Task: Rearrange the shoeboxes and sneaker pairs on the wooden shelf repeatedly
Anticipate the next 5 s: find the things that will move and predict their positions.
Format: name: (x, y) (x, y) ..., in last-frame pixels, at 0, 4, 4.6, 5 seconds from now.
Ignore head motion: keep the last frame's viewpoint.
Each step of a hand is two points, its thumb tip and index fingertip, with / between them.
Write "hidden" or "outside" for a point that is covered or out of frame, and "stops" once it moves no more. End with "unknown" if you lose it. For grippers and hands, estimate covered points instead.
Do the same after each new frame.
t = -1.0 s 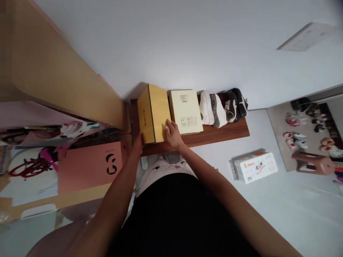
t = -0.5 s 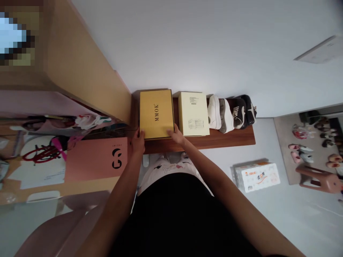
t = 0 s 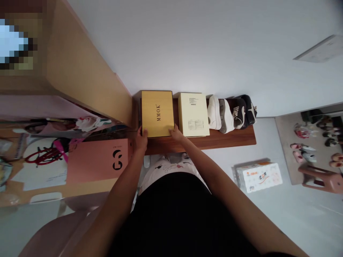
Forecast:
left hand: (146, 129)/(143, 126) (181, 132)/(178, 126) (184, 130)/(176, 124) (216, 128)/(209, 120)
right hand: (168, 129)/(172, 123) (201, 124)/(200, 122) (204, 124)/(202, 122) (228, 131)/(229, 126)

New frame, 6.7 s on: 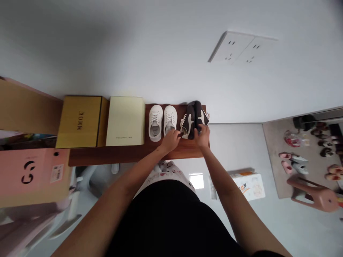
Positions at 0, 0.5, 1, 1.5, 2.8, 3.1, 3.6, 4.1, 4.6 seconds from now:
yellow MMOK shoebox: (81, 122) (81, 122) (81, 122) (81, 122) (46, 126) (66, 129) (89, 124) (89, 127) (85, 126)
cream shoebox: (125, 121) (125, 121) (125, 121) (125, 121) (121, 128) (123, 130) (127, 125) stops
left hand: (178, 138)/(179, 135) (187, 138)/(187, 135) (188, 134)/(190, 134) (185, 140)/(187, 141) (51, 149)/(47, 147) (81, 159)/(86, 157) (93, 155)/(104, 152) (94, 157)/(104, 153) (94, 162)/(101, 156)
right hand: (195, 130)/(197, 126) (200, 136)/(201, 132) (201, 137)/(199, 135) (198, 140)/(197, 136) (126, 145)/(137, 144) (117, 158)/(118, 158) (124, 153)/(122, 152) (123, 156)/(123, 155) (133, 160)/(131, 157)

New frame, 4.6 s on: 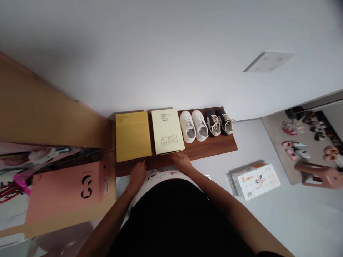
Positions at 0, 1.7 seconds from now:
left hand: (143, 167)/(146, 161) (188, 137)/(184, 132)
right hand: (176, 161)/(172, 159) (211, 138)/(209, 139)

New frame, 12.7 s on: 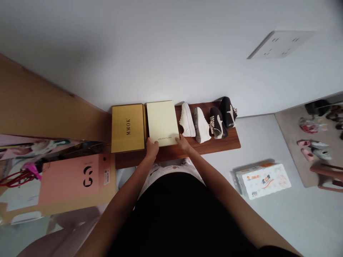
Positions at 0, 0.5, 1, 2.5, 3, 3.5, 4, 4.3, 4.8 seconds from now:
white sneaker: (202, 125) (202, 124) (202, 123) (198, 118) stops
dark sneaker with cream laces: (217, 123) (217, 123) (217, 123) (217, 122) (219, 117) (213, 113) stops
left hand: (156, 142)/(150, 135) (190, 136)/(181, 128) (193, 133)/(189, 128) (217, 139)/(216, 136) (226, 132)/(223, 130) (221, 126)/(218, 124) (211, 137)/(211, 140) (178, 151)/(178, 158) (123, 144)/(126, 146)

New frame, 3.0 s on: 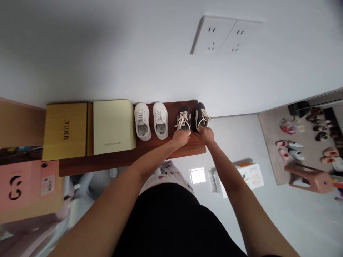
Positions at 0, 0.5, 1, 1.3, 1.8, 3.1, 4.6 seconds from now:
cream shoebox: (114, 126) (114, 126) (114, 126) (114, 126) (116, 125) (121, 126) (113, 126)
white sneaker: (161, 120) (161, 120) (161, 120) (161, 120) (161, 120) (161, 120) (165, 128)
dark sneaker with cream laces: (202, 117) (194, 115) stops
left hand: (188, 138)/(187, 135) (184, 131)/(183, 129) (168, 144)/(168, 147) (128, 160)/(127, 168) (59, 151)/(65, 154) (82, 167)/(88, 158) (144, 136)/(147, 137)
right hand: (196, 134)/(199, 133) (192, 130)/(192, 130) (188, 143)/(188, 141) (170, 167)/(169, 163) (125, 143)/(126, 147) (112, 161)/(109, 157) (172, 138)/(172, 140)

